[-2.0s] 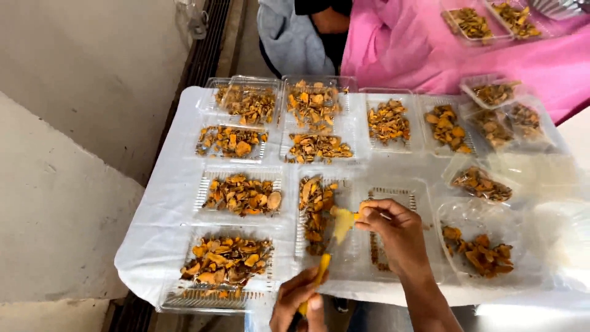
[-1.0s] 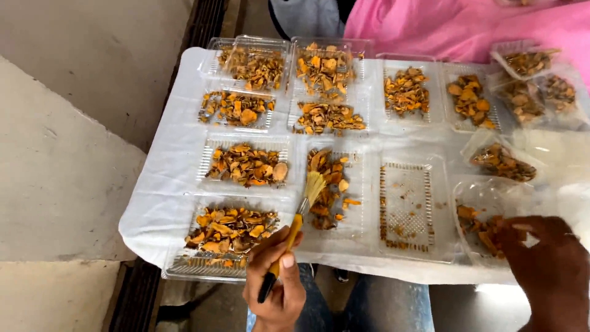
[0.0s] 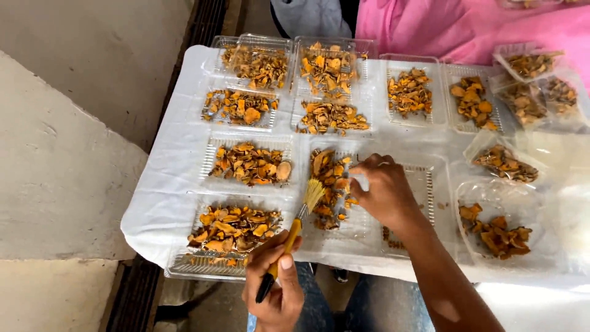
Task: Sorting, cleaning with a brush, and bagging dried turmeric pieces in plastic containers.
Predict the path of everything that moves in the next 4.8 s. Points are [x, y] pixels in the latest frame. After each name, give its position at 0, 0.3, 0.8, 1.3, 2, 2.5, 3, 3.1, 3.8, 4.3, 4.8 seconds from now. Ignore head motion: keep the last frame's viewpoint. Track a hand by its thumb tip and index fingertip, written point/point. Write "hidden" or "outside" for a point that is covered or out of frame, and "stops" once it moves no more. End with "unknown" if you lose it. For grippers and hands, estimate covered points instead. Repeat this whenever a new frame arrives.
yellow-handled brush: [296, 226] [292, 227] [340, 234] [345, 226] [309, 221] [312, 226] [332, 234] [330, 234] [335, 238] [325, 227] [310, 224]
round pale turmeric slice: [342, 184] [338, 183] [362, 179] [368, 192] hidden hidden hidden hidden hidden hidden hidden
round tan turmeric slice: hidden hidden hidden hidden hidden hidden [370, 197] [372, 198] [368, 198] [387, 195] hidden
left hand: [288, 260]/[284, 248] [285, 262]/[282, 250] [336, 262]/[332, 249] [339, 258]/[336, 246] [305, 258]/[302, 245] [307, 262]/[303, 248] [315, 273]/[319, 250] [312, 266]/[318, 245] [324, 274]/[326, 257] [321, 263]/[317, 249] [301, 260]/[297, 248]
right hand: [350, 181]/[349, 173] [345, 187]/[342, 182] [368, 185]/[369, 180] [374, 198]/[376, 191] [409, 213]/[403, 197] [353, 201]/[350, 197] [369, 203]/[367, 189] [371, 205]/[367, 192] [371, 200]/[368, 192] [399, 198]/[397, 190] [503, 210]/[505, 205]

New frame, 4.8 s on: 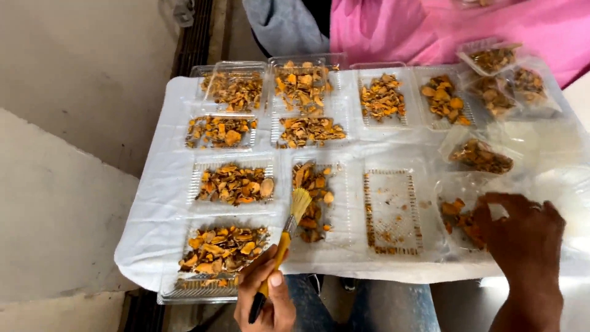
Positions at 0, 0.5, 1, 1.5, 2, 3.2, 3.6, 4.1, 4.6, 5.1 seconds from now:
yellow-handled brush: [285, 239] [262, 252] [302, 249] [313, 245] [277, 239] [314, 246] [321, 242] [293, 242] [254, 249] [269, 245]
pale oval turmeric slice: [328, 197] [325, 201] [332, 210] [374, 191] hidden hidden hidden hidden hidden hidden
small round orange turmeric slice: hidden hidden hidden hidden [323, 196] [341, 194] [341, 190] [494, 217] hidden hidden
long curved turmeric slice: hidden hidden hidden hidden [298, 177] [298, 177] [298, 177] [298, 177] [295, 177] [313, 185]
left hand: [278, 276]/[275, 264] [252, 289]/[253, 277] [297, 290]/[294, 272] [311, 275]/[309, 263] [275, 275]/[273, 262] [312, 278]/[310, 265] [323, 278]/[320, 266] [293, 273]/[292, 261] [250, 283]/[248, 272] [265, 285]/[265, 270]
right hand: [479, 204]/[481, 198] [338, 205]/[329, 200] [337, 210]/[335, 204] [386, 199]/[387, 191] [438, 195]/[441, 182] [347, 197]/[348, 195] [346, 199]/[348, 196] [498, 215]/[502, 213] [310, 193]/[299, 177] [326, 184]/[322, 176]

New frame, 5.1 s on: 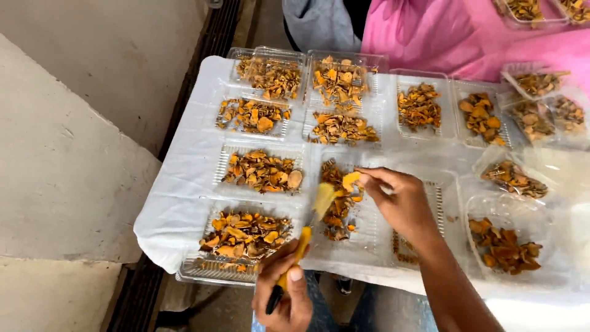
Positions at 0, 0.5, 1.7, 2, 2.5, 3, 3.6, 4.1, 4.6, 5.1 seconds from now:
yellow-handled brush: [305, 234] [358, 238] [296, 237] [326, 237] [324, 227] [326, 235] [295, 238] [340, 233] [312, 230] [301, 235]
long curved turmeric slice: [350, 181] [374, 195] hidden hidden hidden hidden hidden hidden hidden hidden
small yellow turmeric slice: hidden hidden [347, 188] [356, 196] [372, 213] hidden hidden hidden hidden hidden
small orange turmeric chip: hidden hidden hidden hidden hidden hidden [346, 183] [362, 196] hidden hidden
left hand: [299, 273]/[298, 259] [350, 275]/[346, 258] [292, 269]/[290, 257] [323, 275]/[318, 259] [319, 263]/[316, 250] [316, 276]/[312, 259] [286, 279]/[284, 266] [336, 269]/[333, 257] [308, 262]/[306, 252] [299, 269]/[295, 257]
right hand: [360, 182]/[355, 174] [388, 200]/[384, 188] [352, 189]/[349, 190] [361, 202]/[359, 197] [382, 219]/[380, 212] [510, 240]/[513, 228] [347, 187]/[346, 188] [365, 200]/[360, 200] [509, 244]/[514, 243] [338, 210]/[337, 192]

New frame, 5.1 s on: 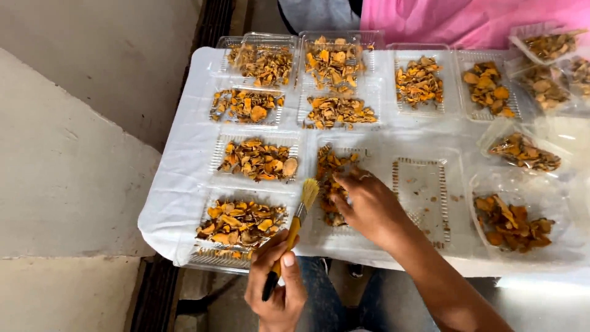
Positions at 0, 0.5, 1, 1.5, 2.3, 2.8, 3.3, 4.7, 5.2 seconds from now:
yellow-handled brush: [294, 224] [317, 230] [342, 226] [317, 222] [287, 231] [323, 232] [334, 227] [310, 242] [335, 238]
thin orange turmeric slice: hidden [353, 198] [371, 191] [529, 217] hidden hidden hidden hidden hidden
small tan turmeric chip: hidden hidden hidden hidden hidden hidden hidden [349, 207] [364, 200]
left hand: [292, 258]/[289, 246] [309, 264]/[307, 251] [341, 260]/[339, 247] [317, 252]/[312, 240] [286, 265]/[282, 253] [320, 261]/[319, 250] [324, 257]/[323, 247] [299, 278]/[300, 266] [332, 273]/[329, 262]
right hand: [336, 196]/[335, 178] [361, 202]/[358, 199] [380, 196]/[378, 194] [539, 222]/[537, 216] [337, 203]/[334, 200] [379, 195]/[377, 188] [376, 200]/[375, 191] [355, 214]/[352, 205] [370, 209]/[365, 198]

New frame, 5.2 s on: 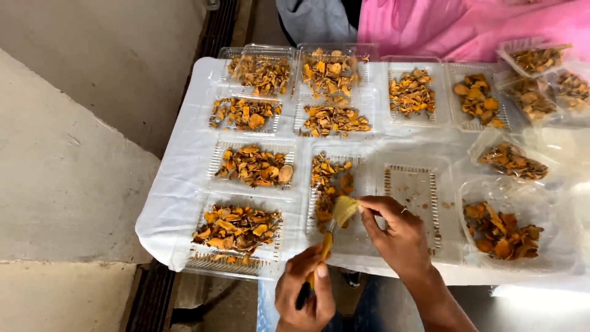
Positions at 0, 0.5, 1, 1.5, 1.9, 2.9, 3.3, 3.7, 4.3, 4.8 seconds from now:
yellow-handled brush: [327, 239] [310, 234] [303, 232] [324, 235] [336, 235] [293, 233] [329, 231] [339, 237] [309, 232] [298, 239]
small bright orange turmeric chip: hidden hidden hidden hidden hidden [345, 182] [353, 185] [358, 192] hidden hidden
left hand: [323, 272]/[321, 262] [309, 264]/[306, 253] [299, 265]/[297, 252] [320, 268]/[316, 256] [333, 268]/[331, 257] [292, 266]/[289, 252] [327, 266]/[323, 253] [333, 261]/[331, 252] [306, 263]/[302, 252] [292, 269]/[290, 259]
right hand: [362, 212]/[357, 201] [483, 214]/[483, 207] [375, 208]/[357, 191] [353, 203]/[352, 190] [369, 200]/[367, 191] [359, 195]/[349, 193] [355, 199]/[354, 185] [362, 203]/[362, 190] [452, 205]/[454, 193] [344, 184]/[350, 192]

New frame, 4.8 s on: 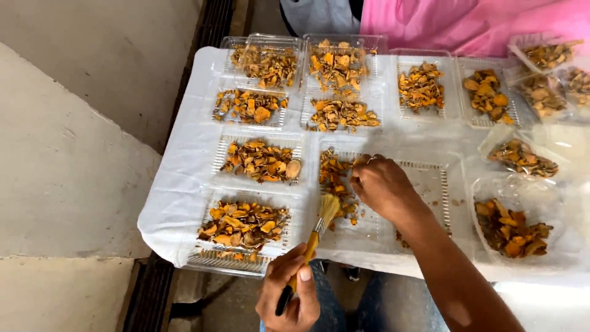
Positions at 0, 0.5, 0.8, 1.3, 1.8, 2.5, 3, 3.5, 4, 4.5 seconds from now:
yellow-handled brush: [313, 240] [336, 232] [345, 236] [312, 227] [310, 236] [345, 240] [348, 236] [314, 226] [283, 237] [293, 235]
small bright yellow turmeric chip: hidden hidden hidden hidden hidden [372, 190] [377, 194] [521, 221] hidden hidden
left hand: [307, 271]/[304, 260] [330, 265]/[327, 253] [341, 265]/[336, 255] [306, 259]/[303, 247] [305, 267]/[303, 255] [337, 269]/[334, 257] [341, 262]/[337, 252] [308, 257]/[304, 247] [278, 268]/[277, 263] [287, 267]/[287, 261]
right hand: [353, 182]/[359, 190] [384, 203]/[376, 196] [393, 211]/[386, 199] [501, 225]/[506, 215] [349, 195]/[348, 196] [381, 200]/[377, 187] [385, 203]/[381, 192] [532, 232]/[524, 222] [345, 179]/[321, 154] [354, 180]/[333, 169]

